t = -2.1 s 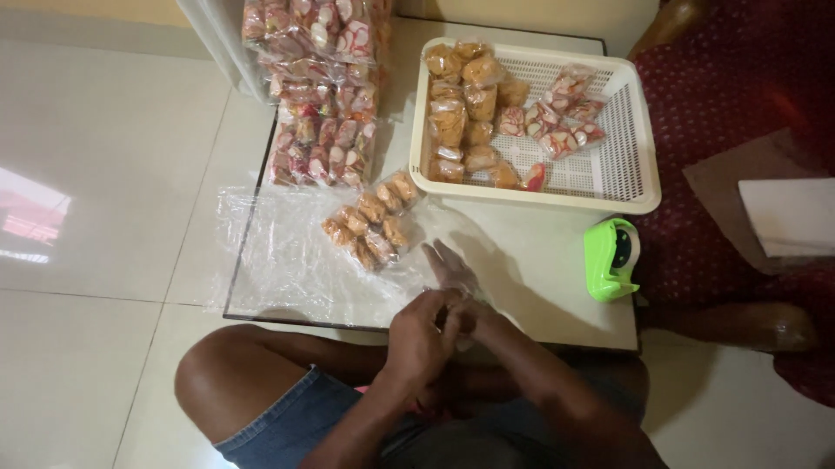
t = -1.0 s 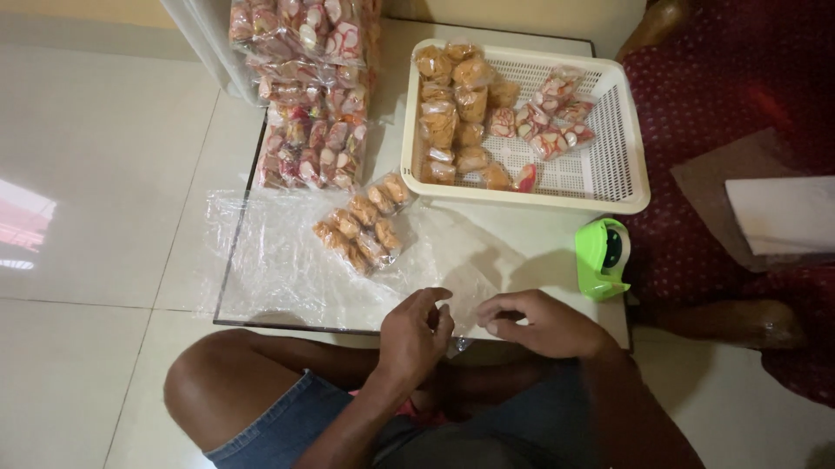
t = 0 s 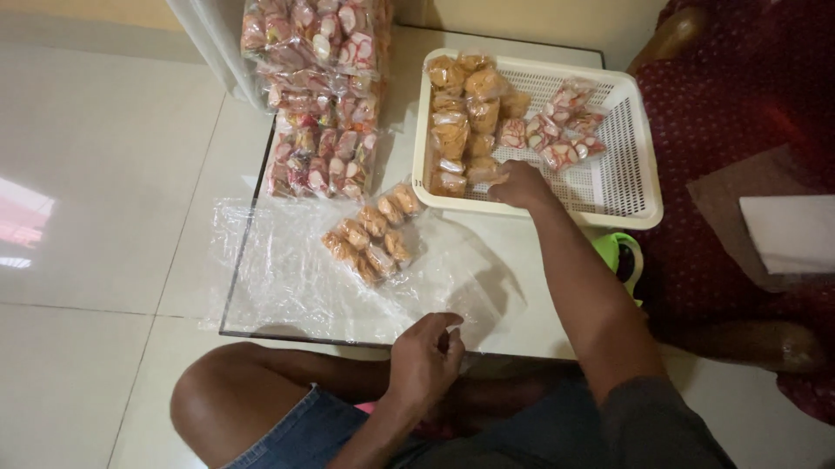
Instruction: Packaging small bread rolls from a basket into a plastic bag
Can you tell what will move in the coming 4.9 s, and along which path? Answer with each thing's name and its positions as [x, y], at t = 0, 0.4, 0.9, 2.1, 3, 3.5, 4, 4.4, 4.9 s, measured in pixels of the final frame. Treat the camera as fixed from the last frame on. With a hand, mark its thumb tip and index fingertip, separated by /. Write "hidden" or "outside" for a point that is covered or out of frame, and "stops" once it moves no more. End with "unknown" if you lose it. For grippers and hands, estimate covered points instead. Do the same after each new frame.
wrapped bread roll: hidden hidden hidden [474, 337] [417, 240] stops
right hand: [495, 199]/[502, 179] [498, 199]/[509, 182] [507, 166]/[512, 170] [482, 359]/[466, 310] [405, 245]/[417, 221] [412, 246]/[408, 222] [432, 248]/[421, 230] [409, 248]/[417, 221] [432, 297]/[441, 256]

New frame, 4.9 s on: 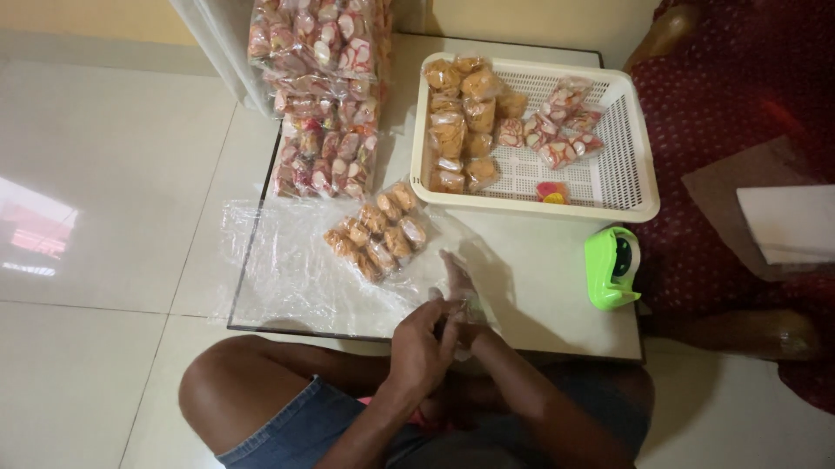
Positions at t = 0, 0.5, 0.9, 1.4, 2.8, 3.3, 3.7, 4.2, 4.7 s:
wrapped bread roll: [481, 172] [481, 172] [481, 172] [485, 166] [508, 152] [539, 234] [500, 357] [475, 302] [443, 266]
left hand: [458, 320]/[457, 310] [458, 322]/[455, 314] [456, 322]/[455, 315] [456, 326]/[455, 318] [452, 319]/[448, 316] [458, 307]/[452, 293] [468, 308]/[458, 305] [470, 311]/[463, 306] [472, 316]/[468, 311]
right hand: [433, 292]/[442, 252] [494, 357]/[482, 332] [528, 230]/[522, 227] [490, 178]/[496, 154] [505, 165]/[513, 148] [549, 243]/[536, 212] [520, 359]/[473, 328] [463, 304]/[458, 326] [428, 267]/[446, 252]

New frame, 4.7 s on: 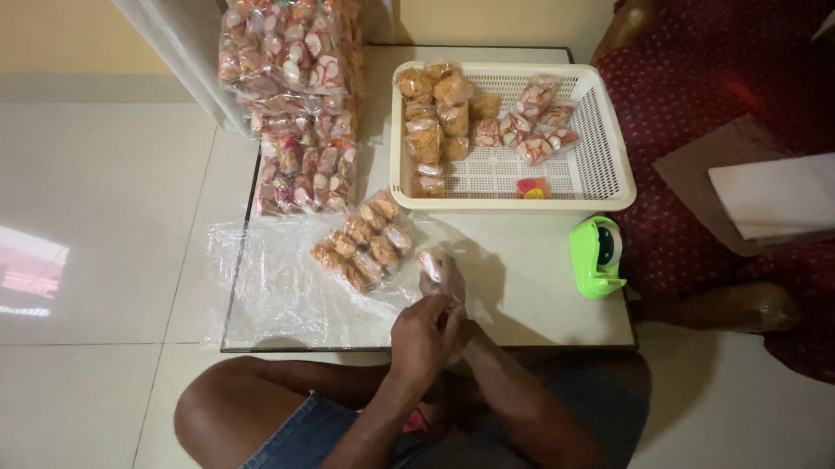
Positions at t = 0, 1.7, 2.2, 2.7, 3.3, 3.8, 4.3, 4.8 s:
wrapped bread roll: [432, 267] [407, 227] stops
left hand: [460, 311]/[456, 308] [468, 324]/[465, 320] [464, 325]/[464, 319] [460, 322]/[459, 313] [460, 325]/[461, 312] [458, 326]/[457, 322] [444, 345]/[444, 333] [370, 283]/[367, 299]
right hand: [418, 270]/[434, 254] [406, 256]/[402, 216] [381, 259]/[411, 237] [408, 258]/[405, 262] [376, 248]/[350, 232] [389, 290]/[373, 277] [498, 316]/[491, 289] [449, 220]/[454, 229]

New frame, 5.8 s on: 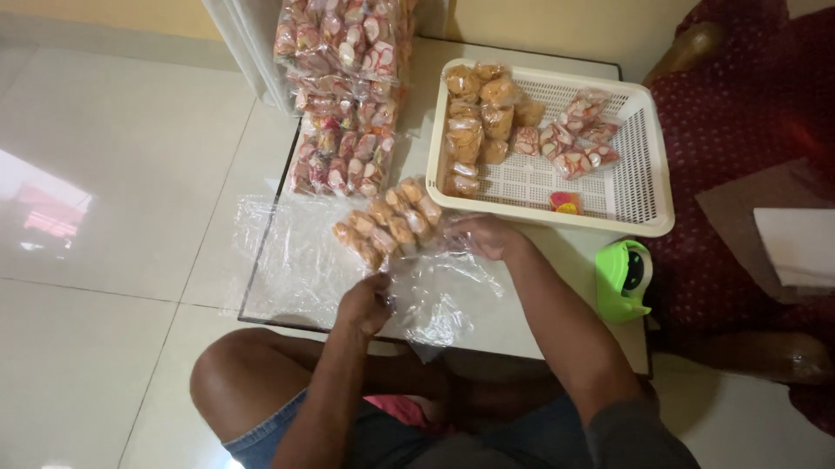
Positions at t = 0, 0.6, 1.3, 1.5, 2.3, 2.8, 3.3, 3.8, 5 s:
clear plastic bag of bread rolls: [410, 250] [403, 235] [515, 239] [523, 233] [530, 219] [520, 226] [523, 230] [522, 231] [508, 289]
left hand: [389, 285]/[388, 277] [357, 256]/[355, 250] [457, 213]/[463, 215] [473, 199]/[474, 204] [483, 224]/[453, 164] [495, 217]/[491, 217] [487, 196]/[482, 214] [487, 202]/[478, 215] [468, 243]/[463, 263]
right hand: [449, 230]/[454, 227] [441, 207]/[439, 209] [591, 204]/[589, 220] [606, 200]/[605, 215] [570, 244]/[627, 197] [562, 227]/[561, 217] [581, 211]/[566, 228] [582, 212]/[576, 231] [569, 261]/[560, 272]

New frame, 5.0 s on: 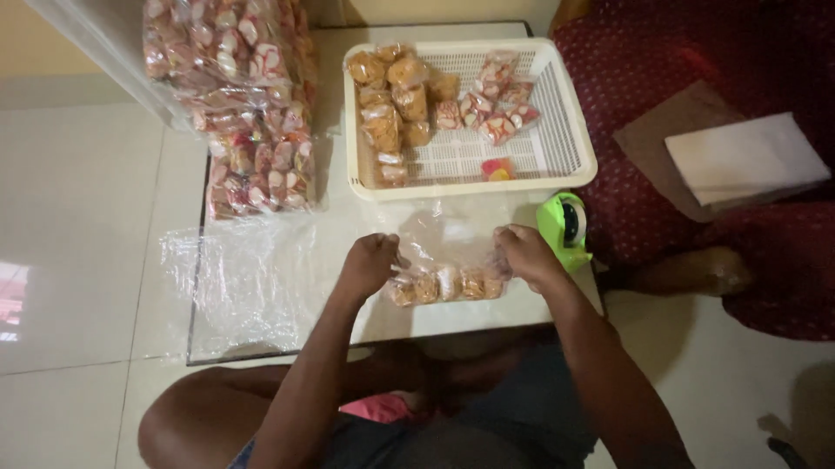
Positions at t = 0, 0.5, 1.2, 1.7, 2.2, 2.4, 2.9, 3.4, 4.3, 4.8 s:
clear plastic bag of bread rolls: [446, 270] [447, 296] [452, 285] [456, 286] [451, 279] [448, 280] [445, 274] [448, 277] stops
left hand: [396, 234]/[397, 254] [393, 275]/[397, 288] [398, 263]/[398, 276] [404, 274]/[402, 289] [470, 308]/[476, 277] [461, 302]/[465, 265] [448, 286]/[431, 246] [439, 280]/[416, 248] [409, 275]/[383, 269] [389, 264]/[393, 272]
right hand: [500, 230]/[494, 241] [496, 269]/[493, 282] [509, 260]/[502, 273] [507, 275]/[503, 291] [503, 269]/[496, 287] [501, 269]/[496, 283] [459, 294]/[456, 276] [459, 266]/[451, 245] [487, 270]/[504, 262] [503, 253]/[505, 260]

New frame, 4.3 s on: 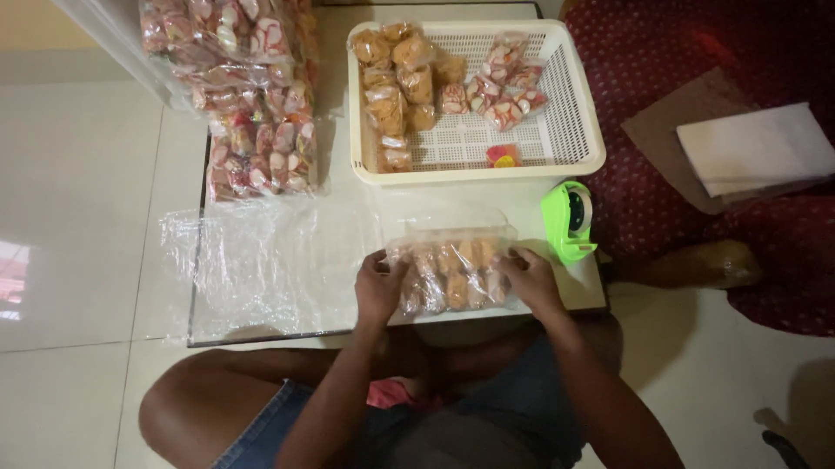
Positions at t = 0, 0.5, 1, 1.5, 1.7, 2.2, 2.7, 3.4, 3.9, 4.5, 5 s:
clear plastic bag of bread rolls: [450, 271] [449, 273] [447, 275] [453, 268] [457, 268] [450, 271] [450, 261] [452, 233] [455, 229] [466, 235] [475, 242]
left hand: [412, 265]/[385, 259] [391, 254]/[395, 262] [389, 250]/[391, 258] [386, 254]/[386, 249] [397, 269]/[400, 259] [399, 304]/[404, 286] [404, 293]/[402, 299] [388, 195]/[398, 206] [421, 212]/[399, 176] [490, 215]/[500, 217] [492, 222]/[506, 226]
right hand: [490, 262]/[507, 254] [507, 246]/[508, 253] [497, 244]/[505, 253] [514, 247]/[519, 234] [524, 260]/[515, 249] [519, 301]/[520, 276] [534, 280]/[524, 284] [541, 194]/[528, 209] [544, 191]/[531, 203] [547, 196]/[535, 202] [534, 199]/[536, 214]

